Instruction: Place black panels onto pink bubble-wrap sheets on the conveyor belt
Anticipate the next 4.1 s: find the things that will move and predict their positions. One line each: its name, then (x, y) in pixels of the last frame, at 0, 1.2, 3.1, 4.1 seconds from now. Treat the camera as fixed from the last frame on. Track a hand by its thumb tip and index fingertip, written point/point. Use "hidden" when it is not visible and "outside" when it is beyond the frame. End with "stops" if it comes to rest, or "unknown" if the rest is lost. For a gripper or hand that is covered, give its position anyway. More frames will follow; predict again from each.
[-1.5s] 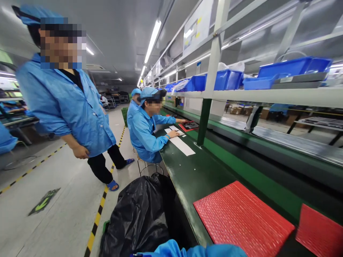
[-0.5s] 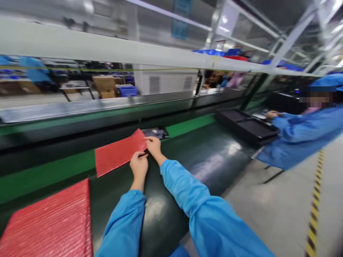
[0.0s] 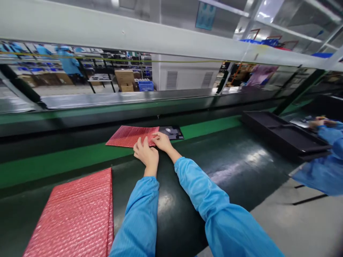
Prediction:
pink bubble-wrap sheet: (133, 136) (115, 139) (12, 175) (12, 175)
black panel: (171, 133) (175, 116) (122, 138) (107, 141)
left hand: (150, 149)/(147, 139) (155, 145)/(153, 142) (125, 133)/(125, 135) (108, 135)/(108, 138)
right hand: (152, 139)/(151, 137) (190, 114)/(191, 113) (128, 132)/(130, 136) unknown

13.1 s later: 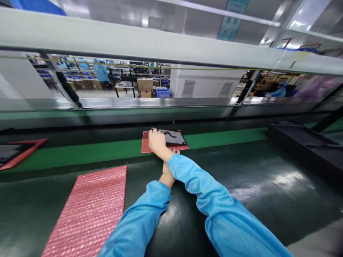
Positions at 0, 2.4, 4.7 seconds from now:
pink bubble-wrap sheet: (163, 143) (80, 158) (80, 158)
black panel: (170, 137) (86, 154) (86, 154)
left hand: (177, 158)/(180, 150) (187, 164)/(188, 164) (187, 164)/(188, 164)
right hand: (151, 138)/(151, 133) (138, 181)/(141, 179) (137, 181)/(141, 179)

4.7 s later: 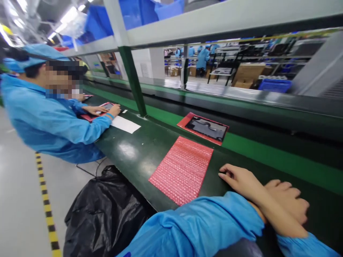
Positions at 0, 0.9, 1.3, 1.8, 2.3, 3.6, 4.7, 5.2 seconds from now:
pink bubble-wrap sheet: (182, 170) (182, 170) (182, 170) (182, 170) hidden (275, 160) (279, 158) (268, 158)
left hand: (310, 213)/(308, 214) (307, 210)/(303, 208) (296, 216)/(300, 212) (280, 223)/(287, 214) unknown
right hand: (223, 175)/(223, 175) (222, 176)/(222, 175) (214, 180)/(219, 180) (227, 172)/(230, 173) (271, 176)/(268, 176) (288, 171)/(288, 168) (319, 178)/(317, 180) (328, 183)/(325, 186)

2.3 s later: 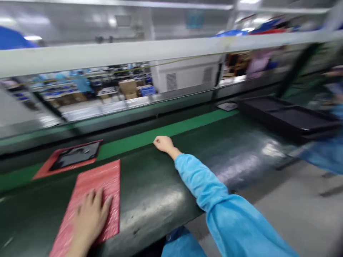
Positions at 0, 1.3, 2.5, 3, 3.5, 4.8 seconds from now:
right hand: (156, 142)/(156, 143) (162, 133)/(162, 132) (171, 127)/(172, 128) stops

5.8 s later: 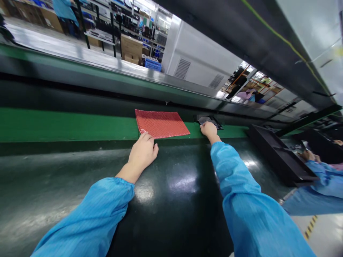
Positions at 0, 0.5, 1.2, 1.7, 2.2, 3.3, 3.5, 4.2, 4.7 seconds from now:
pink bubble-wrap sheet: (161, 124) (160, 123) (157, 123) (152, 123) (145, 123) (131, 121) (129, 121) hidden hidden
black panel: (210, 122) (200, 121) (171, 116) (123, 121) (137, 125) (108, 125) (97, 127) hidden hidden
left hand: (155, 144)/(154, 142) (156, 143)/(154, 143) (154, 141)/(154, 141) (154, 139)/(153, 139) (136, 133)/(136, 132) (120, 134)/(116, 125) (115, 134)/(111, 126) unknown

